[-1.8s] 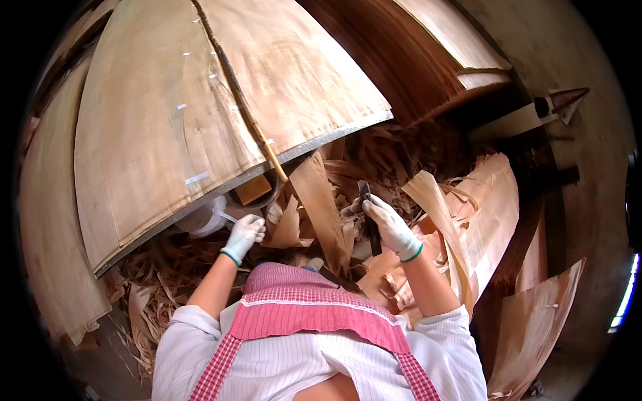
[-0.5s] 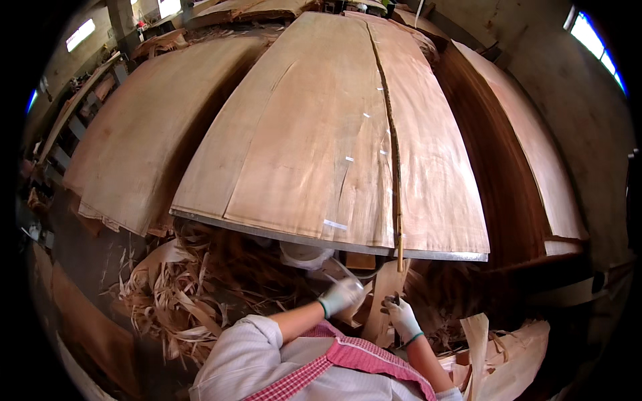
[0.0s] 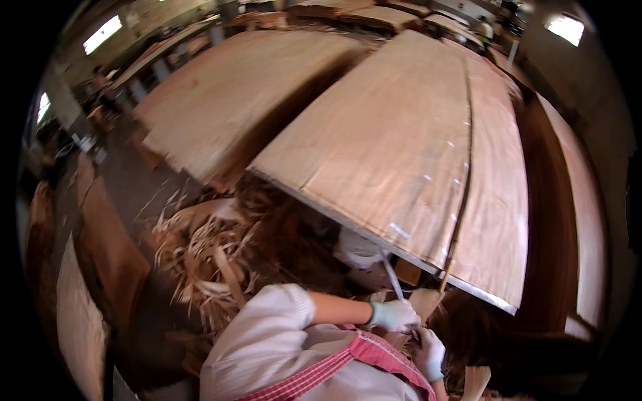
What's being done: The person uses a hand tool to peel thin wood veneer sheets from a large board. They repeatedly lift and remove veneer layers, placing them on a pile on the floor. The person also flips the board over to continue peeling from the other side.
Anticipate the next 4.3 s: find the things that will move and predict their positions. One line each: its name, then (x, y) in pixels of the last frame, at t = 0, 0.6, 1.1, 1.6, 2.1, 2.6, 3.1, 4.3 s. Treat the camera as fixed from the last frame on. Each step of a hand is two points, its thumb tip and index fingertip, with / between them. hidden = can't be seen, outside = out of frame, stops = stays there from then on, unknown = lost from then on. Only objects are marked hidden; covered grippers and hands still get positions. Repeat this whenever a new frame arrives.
dark metal knife: (416, 336) (450, 346) (444, 336) (420, 344) (455, 349) (412, 291) (349, 252) (419, 250)
white tape strip: (394, 281) (400, 286) (419, 356) (413, 320) (434, 309) (388, 277) (345, 252) (393, 255)
left hand: (410, 329)/(416, 324) (439, 345)/(449, 339) (438, 329)/(435, 324) (411, 303)/(408, 304) (402, 271)/(399, 275) (365, 265)/(356, 270) (342, 252)/(342, 250) (369, 218)/(375, 203)
right hand: (416, 338)/(418, 332) (450, 345)/(448, 347) (442, 336)/(442, 331) (419, 347)/(418, 343) (455, 341)/(455, 340) (409, 285)/(411, 282) (351, 254)/(346, 239) (407, 238)/(407, 244)

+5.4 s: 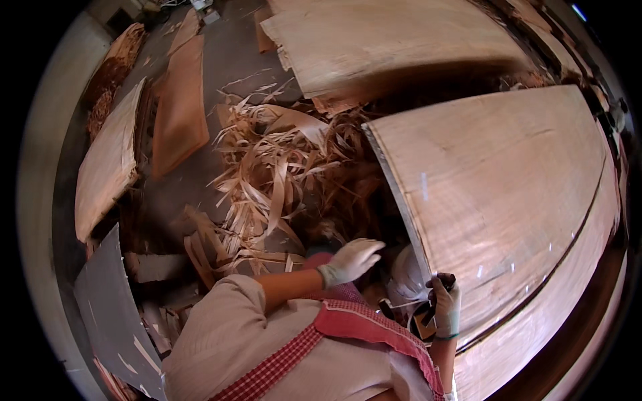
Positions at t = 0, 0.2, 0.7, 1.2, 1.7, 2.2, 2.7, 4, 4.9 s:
dark metal knife: (437, 299) (426, 266) (372, 135) (388, 49) (458, 39) (514, 74) (537, 104) (560, 154) (522, 135)
white tape strip: (409, 303) (392, 280) (341, 145) (382, 42) (458, 36) (521, 65) (544, 106) (569, 164) (529, 135)
left hand: (378, 258)/(382, 244) (335, 229)/(338, 220) (298, 111)/(301, 111) (378, 39)/(386, 43) (458, 34)/(460, 35) (529, 57)/(530, 58) (552, 109)/(553, 110) (568, 156)/(575, 168) (533, 129)/(536, 139)
right hand: (438, 277)/(435, 279) (424, 242)/(422, 247) (367, 125)/(368, 130) (382, 46)/(386, 48) (457, 35)/(462, 40) (514, 70)/(512, 72) (538, 101)/(536, 101) (567, 163)/(564, 162) (524, 135)/(520, 135)

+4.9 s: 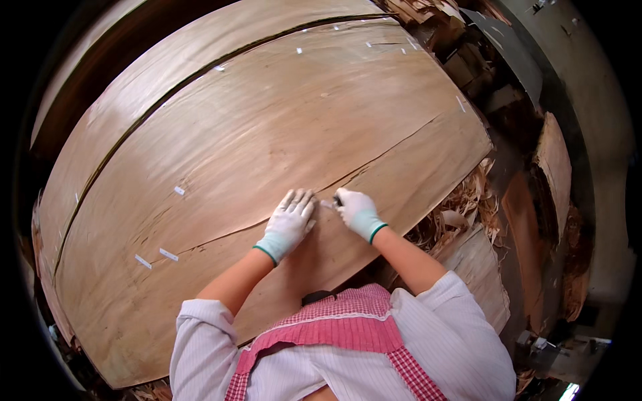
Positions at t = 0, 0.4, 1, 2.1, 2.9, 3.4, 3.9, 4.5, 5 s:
dark metal knife: (339, 202) (382, 172) (410, 125) (411, 114) (522, 219) (575, 170) (566, 89) (529, 40) (460, 8)
white tape strip: (327, 204) (374, 172) (400, 125) hidden hidden hidden hidden hidden hidden
left hand: (313, 221)/(313, 198) (372, 185)/(371, 162) (389, 156)/(384, 142) (307, 100)/(304, 89) (436, 139)/(435, 126) (454, 120)/(449, 108) (458, 126)/(455, 114) (475, 74)/(470, 70) (392, 22)/(386, 31)
right hand: (335, 203)/(343, 201) (375, 174)/(380, 172) (402, 125)/(406, 127) (390, 101)/(394, 106) (519, 214)/(516, 213) (575, 170)/(577, 169) (585, 93)/(584, 90) (534, 43)/(534, 47) (451, 2)/(452, 7)

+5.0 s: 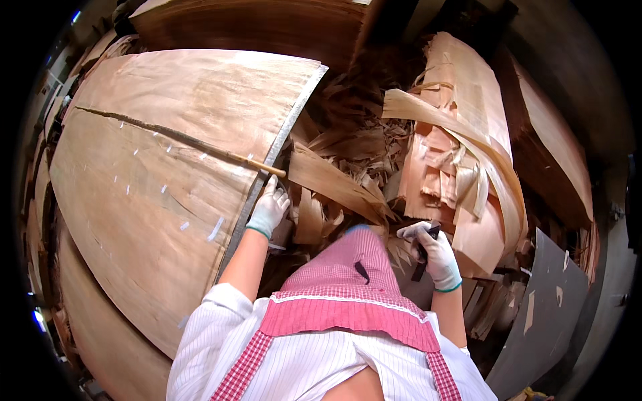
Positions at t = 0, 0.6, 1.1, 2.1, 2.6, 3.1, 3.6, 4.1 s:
dark metal knife: (424, 255) (342, 100) (278, 156) (176, 254) (229, 151) (211, 193) (263, 75) outside
long bamboo stick: (171, 133) (153, 148) (144, 239) (128, 244) (219, 263) (207, 275) (316, 54) outside
large taped veneer sheet: (160, 175) (160, 175) (160, 175) (142, 166) (157, 141) (162, 138) (175, 116) (221, 44)
left hand: (269, 178)/(279, 183) (229, 186)/(238, 193) (254, 281)/(261, 289) (171, 285)/(165, 285) (248, 264)/(254, 256) (221, 266)/(227, 272) (320, 78)/(302, 81) (341, 65)/(336, 73)
right hand: (419, 227)/(407, 237) (321, 97)/(323, 107) (269, 167)/(278, 175) (153, 265)/(161, 264) (213, 158)/(214, 159) (211, 208)/(223, 199) (257, 81)/(260, 82) outside

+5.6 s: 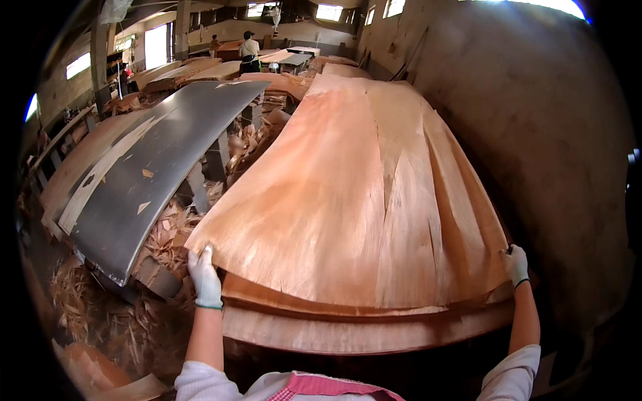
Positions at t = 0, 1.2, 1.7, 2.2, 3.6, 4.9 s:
dark metal knife: (509, 251) (498, 260) (493, 266) (501, 280) (511, 266) (140, 191)
long bamboo stick: hidden (489, 234) (485, 240) (492, 246) (470, 171) (141, 136)
large taped veneer sheet: (356, 190) (365, 225) (394, 242) (409, 240) (357, 122) (357, 122)
left hand: (208, 246)/(206, 239) (234, 289)/(236, 294) (227, 288)/(227, 295) (223, 299)/(212, 295) (303, 307)/(288, 300) (121, 367)/(123, 368)
right hand: (503, 251)/(508, 255) (497, 262)/(500, 258) (492, 270)/(496, 269) (494, 280)/(503, 272) (506, 266)/(504, 266) (137, 182)/(137, 189)

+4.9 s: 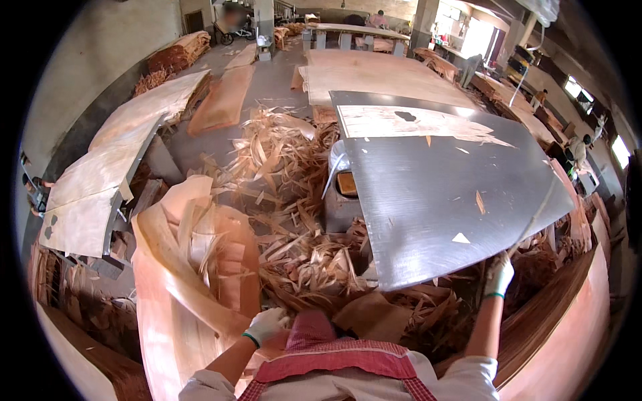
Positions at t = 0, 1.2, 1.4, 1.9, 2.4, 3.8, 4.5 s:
dark metal knife: (499, 263) (339, 116) (326, 107) (333, 100) (294, 25) (318, 102) (318, 76)
long bamboo stick: (537, 213) (350, 70) (344, 58) (321, 52) (321, 65) (334, 88) (344, 88)
narrow veneer scrap with a hole: (416, 123) (374, 103) (336, 99) (269, 69) hidden hidden hidden
large cracked veneer sheet: (376, 82) (376, 82) (376, 82) (376, 82) (376, 82) (337, 106) (354, 95)
left hand: (287, 319)/(283, 312) (287, 100)/(286, 103) (280, 87)/(278, 89) (272, 73)/(271, 75) (288, 72)/(287, 74) (304, 88)/(302, 89) (305, 87)/(303, 87)
right hand: (505, 252)/(498, 256) (360, 128)/(365, 130) (327, 107)/(328, 108) (330, 100)/(332, 102) (296, 19)/(295, 21) (316, 101)/(318, 102) (317, 74)/(319, 76)

